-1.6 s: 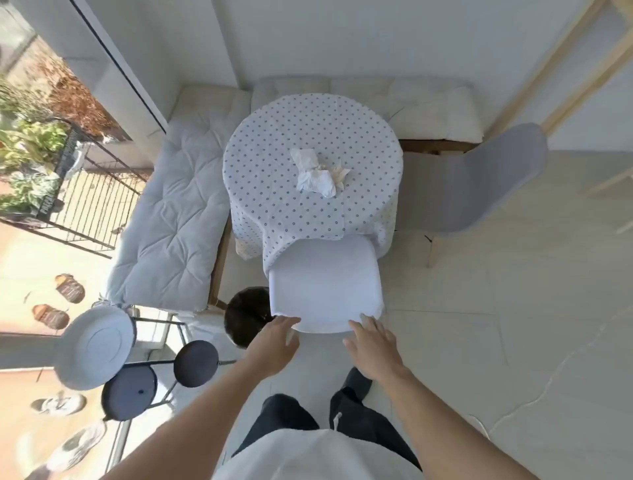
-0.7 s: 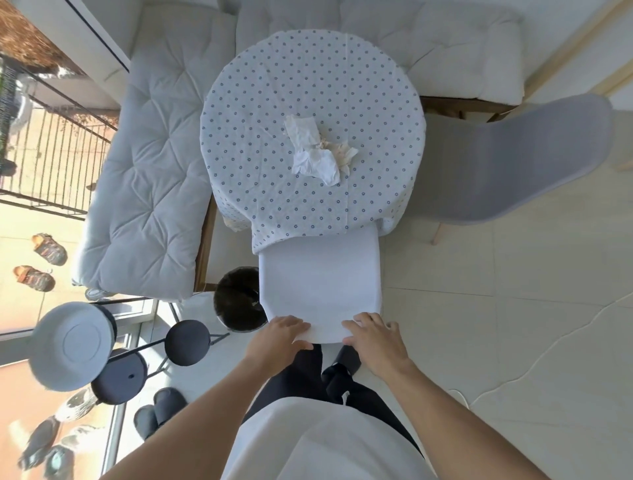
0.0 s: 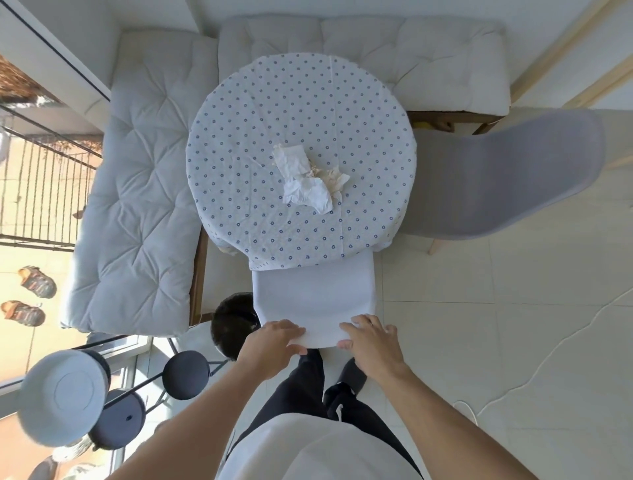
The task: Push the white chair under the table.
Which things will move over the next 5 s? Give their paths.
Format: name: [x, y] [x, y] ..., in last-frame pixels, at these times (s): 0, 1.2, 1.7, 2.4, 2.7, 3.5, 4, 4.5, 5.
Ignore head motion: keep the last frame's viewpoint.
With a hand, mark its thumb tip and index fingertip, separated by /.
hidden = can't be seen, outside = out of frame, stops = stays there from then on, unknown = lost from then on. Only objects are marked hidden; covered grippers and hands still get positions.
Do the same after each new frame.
white chair: [315, 297] [316, 299] [363, 288] stops
gray chair: [500, 178] [500, 178] [500, 178] [500, 178] [500, 178] [500, 178] [500, 178] [500, 178] [498, 160]
left hand: [305, 344]/[304, 325] [308, 335]/[303, 324] [347, 262]/[341, 249] [528, 235]/[507, 210] outside/[604, 207] outside outside/[605, 110] [610, 119]/[576, 122] [617, 158]/[585, 161]
right hand: [345, 339]/[343, 323] [347, 332]/[357, 319] [419, 284]/[432, 265] outside outside outside outside outside/[609, 103] [625, 128]/[597, 129]

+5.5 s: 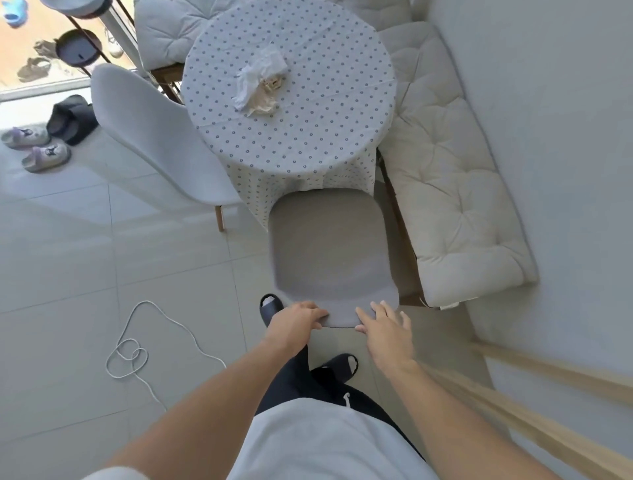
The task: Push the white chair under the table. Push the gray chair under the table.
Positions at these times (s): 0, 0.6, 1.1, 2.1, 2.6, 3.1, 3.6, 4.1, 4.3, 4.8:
gray chair: [331, 257] [336, 234] [339, 238] [335, 210] [335, 202] [337, 204] [316, 208] stops
left hand: [315, 321]/[323, 313] [323, 280]/[334, 274] [325, 295]/[335, 285] [316, 235]/[328, 227] [317, 224]/[325, 216] [313, 216]/[312, 212] [200, 235]/[203, 220] [21, 232]/[35, 214] outside outside
right hand: [362, 323]/[360, 307] [379, 284]/[369, 266] [372, 301]/[371, 287] [368, 233]/[363, 221] [362, 225]/[365, 216] [379, 212]/[388, 205] [329, 198]/[337, 173] [207, 182]/[219, 152] [160, 172]/[177, 144] [138, 146]/[162, 125]

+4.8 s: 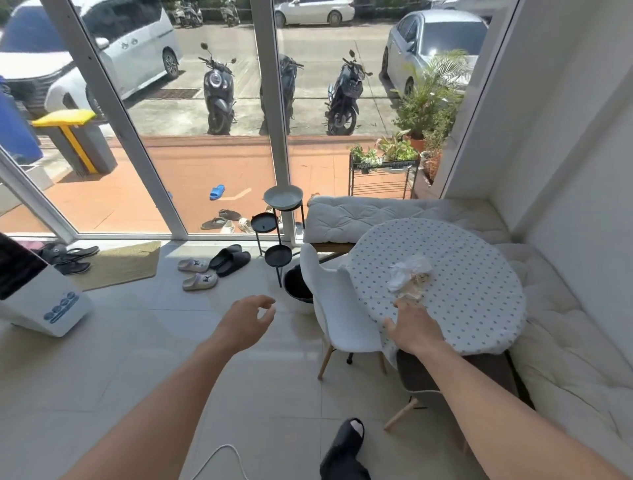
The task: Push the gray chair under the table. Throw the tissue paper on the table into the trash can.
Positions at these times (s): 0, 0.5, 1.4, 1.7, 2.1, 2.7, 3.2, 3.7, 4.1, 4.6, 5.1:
flat white tissue: [418, 264] [418, 264] [418, 264] [418, 264] [418, 264] [418, 268] [403, 243] [365, 218] [322, 209] [293, 205] [296, 221]
stained torn tissue: [411, 291] [411, 291] [411, 291] [411, 291] [411, 291] [415, 289] [417, 266] [383, 234] [345, 221] [307, 208] [298, 203]
left hand: [273, 309]/[275, 302] [287, 251]/[289, 249] [347, 216]/[350, 221] [365, 223]/[368, 229] [387, 241]/[388, 246] [414, 256]/[410, 257] [401, 230]/[398, 232] [356, 202]/[354, 204] [315, 191]/[311, 194] [284, 184]/[282, 187] [288, 192]/[287, 193]
right hand: [386, 317]/[397, 304] [385, 283]/[396, 280] [401, 276]/[412, 286] [402, 273]/[413, 282] [413, 281]/[419, 294] [419, 293]/[419, 294] [420, 270]/[419, 272] [386, 237]/[387, 239] [349, 224]/[350, 225] [312, 209]/[312, 211] [296, 203]/[295, 202]

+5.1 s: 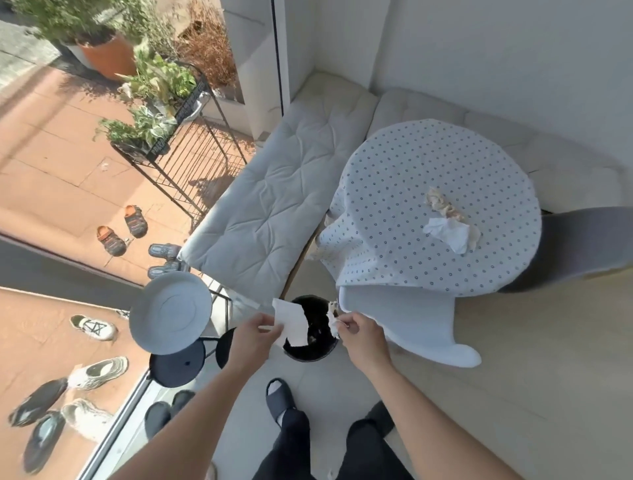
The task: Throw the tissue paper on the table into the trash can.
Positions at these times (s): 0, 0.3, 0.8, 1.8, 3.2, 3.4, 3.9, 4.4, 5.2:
flat white tissue: [291, 322] [297, 327] [303, 331] [315, 325] stops
stained torn tissue: [333, 319] [311, 327] [310, 325] hidden hidden hidden hidden hidden hidden
thin white tissue: [447, 234] [447, 234] [447, 234] [447, 234] [447, 234] [447, 234] [447, 234] [443, 240] [402, 232]
off-white torn tissue: [474, 236] [474, 236] [474, 236] [474, 236] [474, 236] [474, 236] [474, 236] [467, 232] [461, 232]
left hand: [281, 325]/[279, 328] [287, 323]/[286, 328] [295, 321]/[298, 322] [290, 327]/[287, 325] [376, 235]/[383, 233] [407, 217]/[414, 216] [440, 216]/[433, 212] [441, 229]/[437, 228] [398, 227]/[395, 228]
right hand: [338, 324]/[335, 327] [319, 325]/[316, 327] [314, 326]/[311, 328] [314, 328]/[315, 324] [475, 262]/[474, 260] [497, 246]/[497, 246] [483, 238]/[489, 229] [471, 242]/[472, 238] [477, 235]/[476, 235]

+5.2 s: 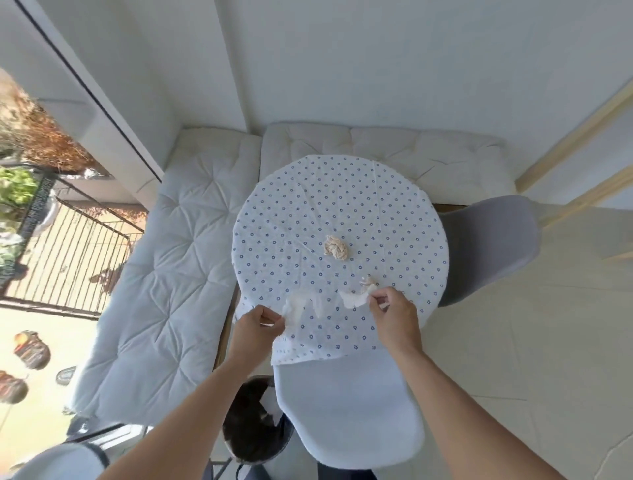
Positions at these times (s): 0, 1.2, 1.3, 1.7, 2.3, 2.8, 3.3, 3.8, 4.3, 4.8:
thin white tissue: [302, 307] [207, 430] [210, 426] [230, 436] [263, 414] stops
off-white torn tissue: [356, 297] [210, 434] [215, 427] [233, 429] [251, 413] hidden hidden hidden hidden hidden
left hand: [283, 321]/[279, 325] [160, 476]/outside [166, 470]/[163, 476] [199, 463]/[197, 468] [228, 451]/[228, 445] [211, 467]/[213, 463] outside [196, 438]/[205, 430] [276, 316]/[284, 315] [329, 258]/[331, 255]
right hand: [371, 298]/[371, 299] [224, 441]/[223, 443] [228, 438]/[228, 441] [243, 429]/[244, 431] [262, 431]/[259, 427] [250, 440]/[248, 438] outside [323, 423]/[320, 417] [380, 332]/[381, 328] [365, 299]/[371, 288]

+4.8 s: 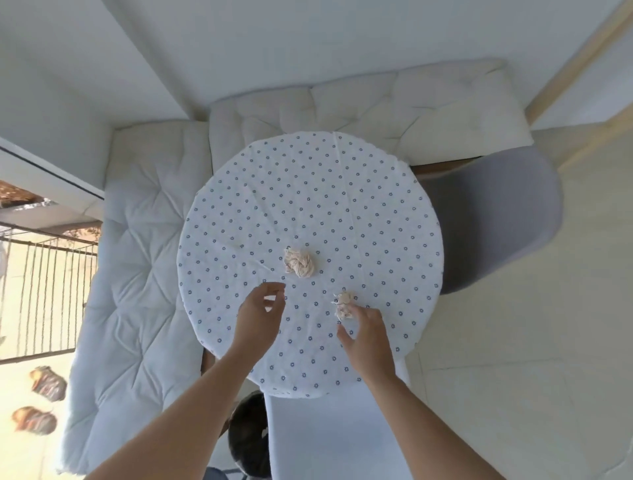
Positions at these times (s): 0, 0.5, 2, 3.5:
larger crumpled beige tissue: [300, 262] [302, 264] outside outside
small crumpled beige tissue: [345, 305] [339, 303] outside [263, 475]
left hand: [280, 293]/[284, 286] [309, 281]/[301, 258] outside outside
right hand: [339, 327]/[346, 309] [343, 315]/[345, 311] outside [267, 479]/[270, 479]

